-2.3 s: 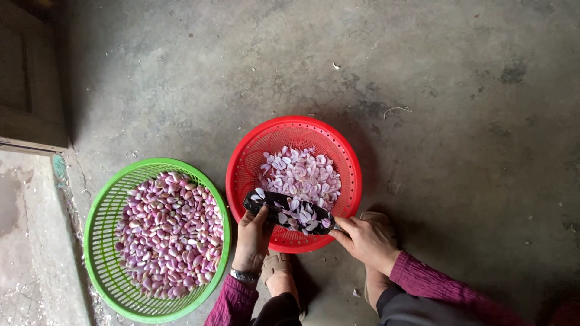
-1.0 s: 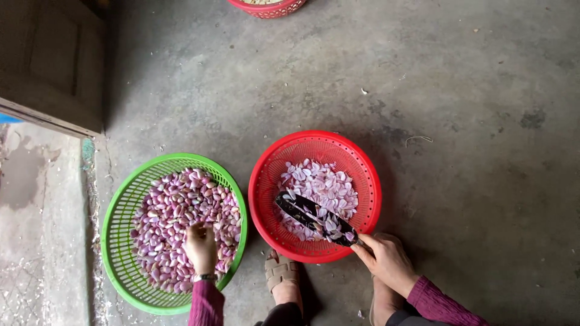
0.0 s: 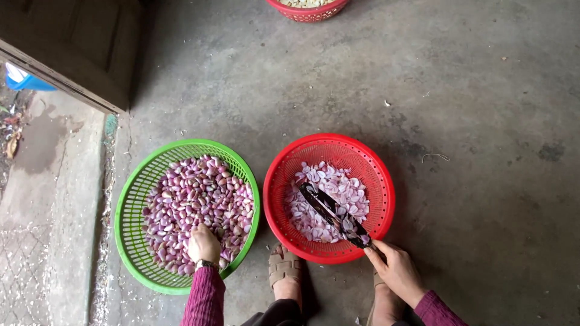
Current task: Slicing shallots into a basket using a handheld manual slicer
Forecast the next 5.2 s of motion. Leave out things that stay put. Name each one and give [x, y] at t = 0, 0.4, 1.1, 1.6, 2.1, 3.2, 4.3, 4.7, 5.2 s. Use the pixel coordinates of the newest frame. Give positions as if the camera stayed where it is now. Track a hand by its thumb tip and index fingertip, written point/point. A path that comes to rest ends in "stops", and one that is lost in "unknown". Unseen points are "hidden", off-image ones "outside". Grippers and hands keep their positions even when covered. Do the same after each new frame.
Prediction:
black handheld slicer with wooden handle: [337, 216] [334, 218] [312, 220] [315, 214] [316, 216] [363, 195] [394, 210] [293, 226] [329, 211]
yellow rectangular plastic basket: hidden hidden hidden hidden hidden hidden outside outside [140, 271]
left hand: [207, 240]/[206, 235] [205, 236]/[210, 237] [289, 213]/[292, 207] [301, 222]/[299, 221] [283, 202]/[304, 199] [315, 218]/[319, 213] [246, 191]/[247, 190] outside [96, 321]/outside
right hand: [366, 252]/[367, 243] [365, 252]/[365, 244] [349, 250]/[352, 242] [351, 245]/[354, 235] [351, 246]/[356, 238] [392, 236]/[396, 229] [387, 244]/[392, 251] [331, 253]/[334, 245] unknown

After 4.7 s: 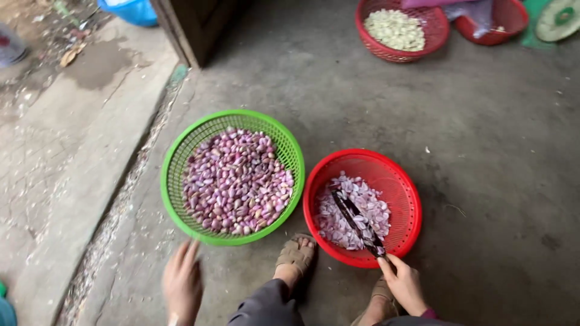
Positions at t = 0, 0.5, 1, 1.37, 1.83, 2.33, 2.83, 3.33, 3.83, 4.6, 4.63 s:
black handheld slicer with wooden handle: [358, 223] [399, 231] [444, 240] [411, 233] [411, 233] [411, 233] [411, 233] [405, 226] [423, 235] [418, 224] [418, 224]
yellow rectangular plastic basket: [166, 226] [218, 175] [246, 221] [270, 260] [517, 278] hidden hidden hidden hidden hidden hidden
left hand: [220, 248]/[223, 230] [183, 189]/[163, 188] [397, 244]/[394, 245] [360, 251]/[354, 248] [488, 270]/[534, 277] [386, 207]/[419, 196] [309, 185]/[309, 188] [314, 183]/[319, 185] [373, 198]/[377, 192] [402, 215]/[408, 212] [400, 215]/[405, 213]

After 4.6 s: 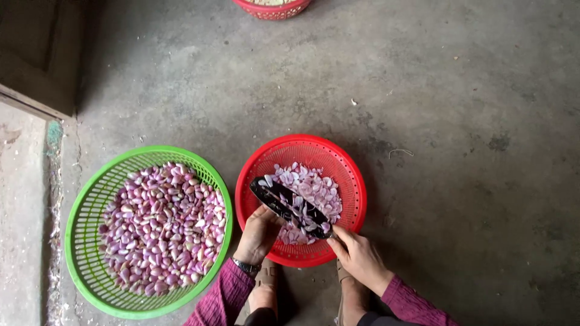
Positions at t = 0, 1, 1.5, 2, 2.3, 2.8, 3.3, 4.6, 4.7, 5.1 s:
black handheld slicer with wooden handle: [293, 208] [301, 213] [297, 216] [305, 206] [308, 206] [302, 209] [300, 207] [292, 214] stops
left hand: [276, 209]/[277, 205] [281, 204]/[274, 201] [276, 207]/[278, 202] [276, 213]/[279, 208] [193, 218]/[195, 209] [189, 229]/[189, 209] [221, 211]/[218, 203] [269, 205]/[264, 203] [270, 206]/[273, 205] [270, 206]/[271, 203]
right hand: [330, 241]/[331, 226] [334, 242]/[334, 229] [331, 245]/[331, 234] [337, 241]/[340, 229] [340, 241]/[343, 229] [334, 242]/[335, 230] [334, 242]/[336, 231] [328, 243]/[328, 230] stops

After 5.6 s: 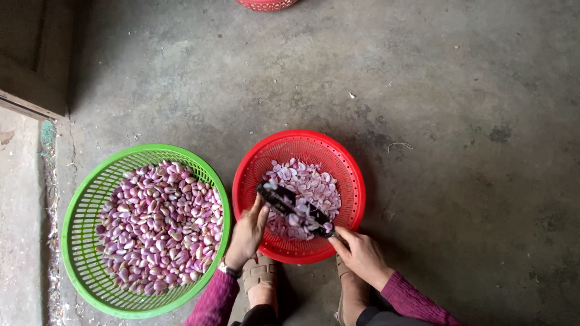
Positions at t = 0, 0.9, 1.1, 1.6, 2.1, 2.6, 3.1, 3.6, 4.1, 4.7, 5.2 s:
black handheld slicer with wooden handle: [296, 209] [295, 206] [281, 206] [283, 212] [286, 210] [285, 213] [290, 214] [305, 200] [293, 208] [278, 216] [284, 210]
left hand: [264, 209]/[260, 193] [208, 209]/[207, 199] [251, 208]/[252, 197] [262, 208]/[263, 203] [261, 203]/[263, 198] [261, 205]/[259, 200] [266, 206]/[263, 198] [192, 229]/[197, 224] [198, 223]/[195, 215] [263, 213]/[262, 205] [261, 204]/[265, 201]
right hand: [331, 241]/[333, 229] [329, 239]/[329, 230] [320, 239]/[319, 229] [321, 243]/[323, 229] [324, 239]/[326, 225] [323, 241]/[326, 228] [328, 243]/[330, 228] [337, 236]/[339, 224] [329, 241]/[329, 229] [320, 244]/[322, 229] [323, 240]/[326, 226]

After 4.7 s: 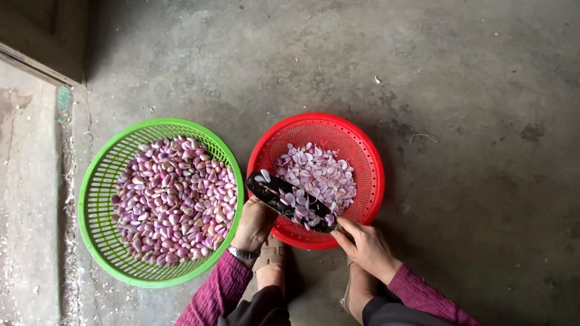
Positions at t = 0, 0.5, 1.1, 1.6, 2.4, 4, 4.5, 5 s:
black handheld slicer with wooden handle: [293, 202] [300, 197] [308, 197] [319, 189] [323, 180] [302, 194] stops
left hand: [278, 198]/[278, 191] [278, 189]/[281, 186] [281, 193]/[280, 194] [214, 180]/[214, 174] [271, 189]/[272, 174] [275, 193]/[280, 187] [279, 185]/[272, 182] [276, 186]/[276, 187]
right hand: [334, 234]/[337, 219] [338, 230]/[341, 216] [344, 231]/[345, 218] [351, 228]/[355, 216] [353, 222]/[356, 210] [338, 229]/[340, 216] stops

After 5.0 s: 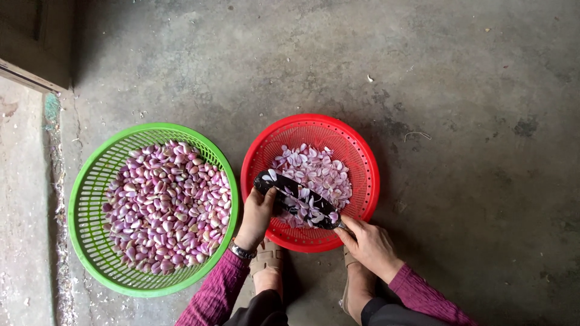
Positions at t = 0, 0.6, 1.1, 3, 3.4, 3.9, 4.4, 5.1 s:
black handheld slicer with wooden handle: [298, 200] [302, 203] [326, 184] [299, 192] [297, 198] [322, 182] [320, 182] [292, 200]
left hand: [274, 189]/[273, 191] [277, 191]/[275, 185] [200, 191]/[203, 188] [261, 180]/[271, 175] [270, 185]/[273, 181] [232, 178]/[238, 173] [195, 166]/[199, 163] [271, 190]/[272, 184]
right hand: [337, 232]/[339, 217] [341, 233]/[343, 218] [360, 222]/[364, 210] [337, 227]/[340, 211] [336, 229]/[339, 213] [355, 222]/[359, 210] [350, 221]/[343, 222] [333, 231]/[337, 215]

